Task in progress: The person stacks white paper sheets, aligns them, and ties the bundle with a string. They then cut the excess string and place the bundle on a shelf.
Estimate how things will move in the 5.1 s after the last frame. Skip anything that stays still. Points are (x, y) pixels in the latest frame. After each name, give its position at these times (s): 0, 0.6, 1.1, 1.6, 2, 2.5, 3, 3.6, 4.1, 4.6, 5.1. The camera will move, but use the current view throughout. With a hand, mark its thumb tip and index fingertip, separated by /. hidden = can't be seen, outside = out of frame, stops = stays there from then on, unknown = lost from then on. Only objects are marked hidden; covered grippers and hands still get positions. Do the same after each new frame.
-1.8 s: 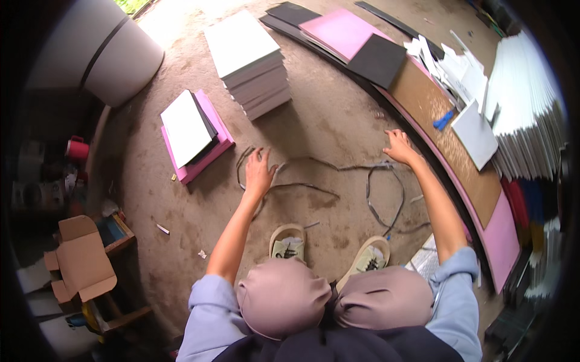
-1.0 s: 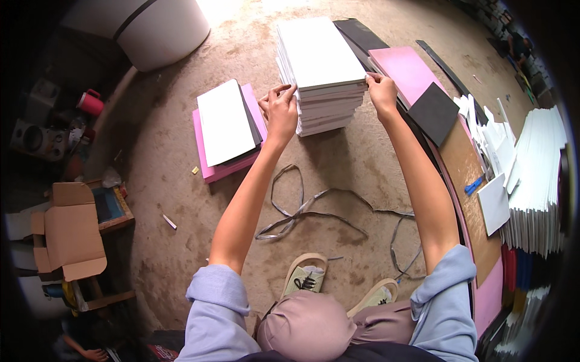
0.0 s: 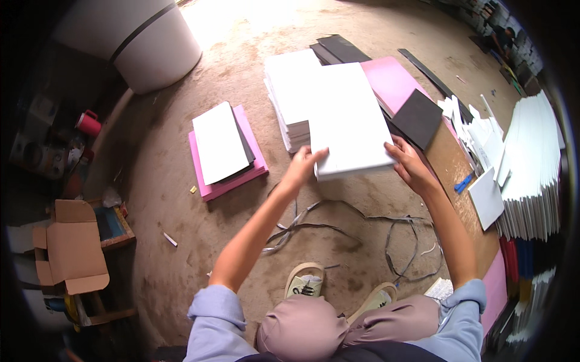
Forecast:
batch of white sheets: (350, 119) (385, 190) (393, 175) (388, 183) (371, 210) (364, 215) stops
batch of white sheets: (290, 83) (290, 83) (290, 83) (290, 83) (290, 83) (290, 83) (302, 87) (303, 87) (311, 88) (298, 85) (310, 92)
left hand: (327, 149)/(318, 149) (358, 223)/(342, 206) (378, 186)/(365, 154) (370, 192)/(359, 165) (362, 206)/(344, 189) (351, 211)/(335, 192) (281, 132)/(279, 124) (279, 133)/(282, 122) (281, 129)/(282, 116) (278, 128)/(278, 122) (285, 112)/(287, 126)
right hand: (386, 145)/(389, 140) (383, 198)/(401, 181) (397, 204)/(415, 182) (389, 203)/(401, 182) (382, 209)/(386, 206) (378, 209)/(391, 204) (340, 105)/(342, 107) (339, 100)/(345, 108) (344, 99)/(348, 105) (328, 97)/(335, 103) (335, 99)/(335, 109)

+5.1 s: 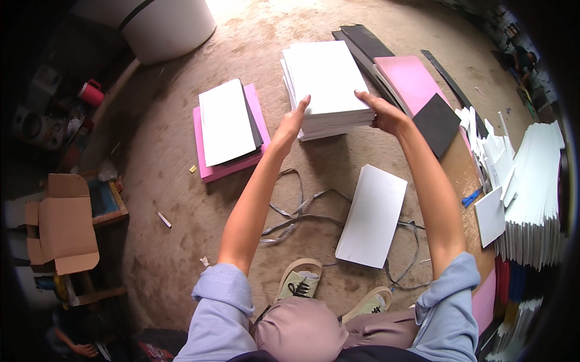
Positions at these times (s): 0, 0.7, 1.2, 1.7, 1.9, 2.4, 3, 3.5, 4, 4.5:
batch of white sheets: (328, 80) (395, 209) (407, 193) (406, 199) (408, 188) (379, 217) (371, 222) stops
batch of white sheets: hidden (322, 84) (322, 84) (322, 84) (322, 84) (322, 84) (322, 84) (316, 84) (322, 85) (333, 126)
left hand: (302, 97)/(301, 112) (356, 190)/(356, 186) (380, 181)/(364, 150) (380, 204)/(384, 174) (388, 186)/(392, 157) (365, 211)/(360, 190) (325, 163)/(312, 143) (300, 131)/(298, 116) (299, 125)/(299, 117) (295, 130)/(305, 130)
right hand: (357, 91)/(354, 101) (396, 208)/(422, 183) (414, 211)/(441, 184) (402, 221)/(414, 198) (410, 208)/(433, 181) (395, 208)/(396, 204) (396, 171)/(411, 153) (357, 103)/(359, 99) (355, 101)/(357, 104) (384, 154)/(381, 147)

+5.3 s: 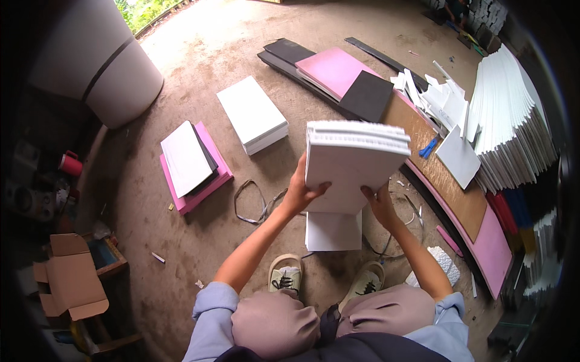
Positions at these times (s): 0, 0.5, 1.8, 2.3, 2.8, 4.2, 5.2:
batch of white sheets: (352, 165) (338, 196) (342, 210) (342, 210) (342, 210) (342, 210) hidden
batch of white sheets: (251, 110) (251, 110) (247, 113) (249, 117) (245, 113) (336, 123) (342, 193)
left hand: (329, 185)/(314, 150) (322, 189)/(308, 175) (244, 150)/(244, 144) (240, 151)/(240, 147) (235, 132)/(244, 140) (317, 159)/(310, 133) (327, 194)/(304, 166)
right hand: (362, 187)/(375, 164) (358, 183)/(361, 185) (288, 117)/(291, 117) (286, 123)/(289, 125) (280, 107)/(286, 115) (361, 164)/(387, 120) (359, 188)/(372, 165)

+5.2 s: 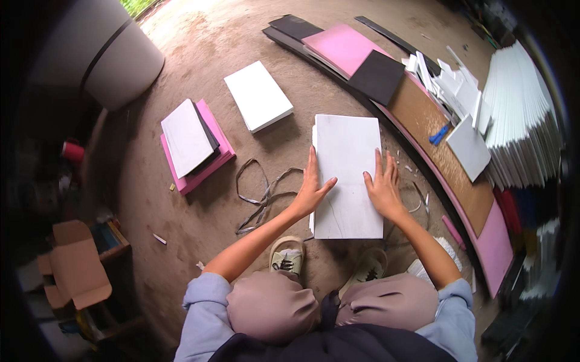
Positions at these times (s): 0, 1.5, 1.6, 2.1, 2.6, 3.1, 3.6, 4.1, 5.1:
batch of white sheets: (348, 176) (348, 192) (348, 192) (348, 192) (348, 192) (348, 192) (348, 192) (348, 192) hidden
batch of white sheets: (258, 95) (244, 87) (248, 91) (248, 92) (257, 88) (343, 85) (367, 115) (370, 123) (352, 177)
left hand: (332, 177)/(309, 146) (238, 116)/(232, 108) (241, 122)/(236, 116) (246, 113)/(252, 121) (252, 121)/(261, 124) (248, 111)/(261, 110) (293, 96)/(275, 97) (335, 128)/(315, 97) (330, 144)/(319, 130)
right hand: (366, 172)/(381, 148) (287, 91)/(294, 92) (286, 99)/(293, 100) (280, 102)/(288, 104) (274, 76)/(293, 80) (356, 94)/(379, 50) (372, 122)/(393, 85) (382, 137)/(403, 105) (370, 146)/(386, 145)

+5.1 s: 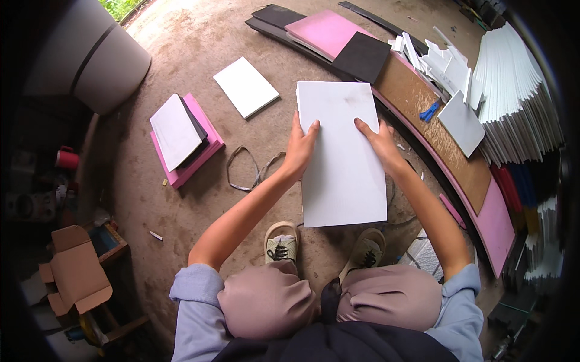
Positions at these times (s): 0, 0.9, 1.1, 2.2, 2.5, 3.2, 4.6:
batch of white sheets: (341, 154) (344, 119) stops
grey plastic string: (256, 181) (256, 181) (365, 158) (370, 137) (246, 181) (241, 181) (340, 84)
left hand: (315, 122)/(304, 111) (358, 141)/(354, 109) (359, 144)/(355, 112) (270, 125)/(268, 110) (296, 179)/(298, 178) (310, 167)/(307, 175) (327, 83)/(321, 89)
right hand: (356, 123)/(374, 121) (394, 135)/(392, 129) (376, 159)/(374, 153) (327, 137)/(335, 139) (336, 134)/(342, 138) (333, 122)/(342, 127) (351, 83)/(340, 83)

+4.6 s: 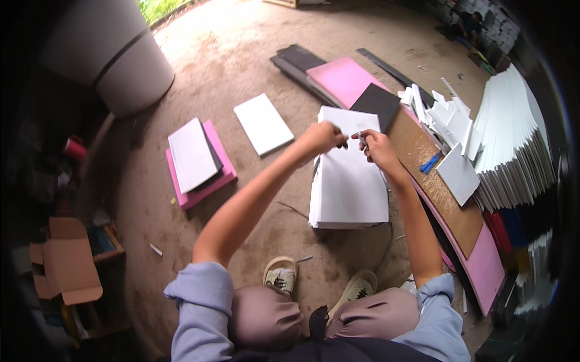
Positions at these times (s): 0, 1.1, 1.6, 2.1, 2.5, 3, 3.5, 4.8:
batch of white sheets: (352, 170) (352, 170) (352, 170) (352, 170) (352, 170) (352, 170) (352, 170) (327, 154)
grey plastic string: (353, 138) (380, 148) (388, 146) (360, 145) (357, 154) (362, 148) (361, 155) (333, 146)
left hand: (343, 138)/(337, 142) (342, 141)/(338, 140) (348, 141)/(344, 142) (348, 140)/(346, 141) (329, 151)/(327, 149) (343, 132)/(343, 135) (353, 155)/(346, 146) (332, 133)/(334, 130)
right hand: (363, 139)/(353, 138) (425, 137)/(418, 141) (470, 168)/(480, 149) (366, 146)/(365, 142) (383, 154)/(380, 155) (380, 134)/(385, 132) (366, 159)/(368, 149) (334, 145)/(329, 157)

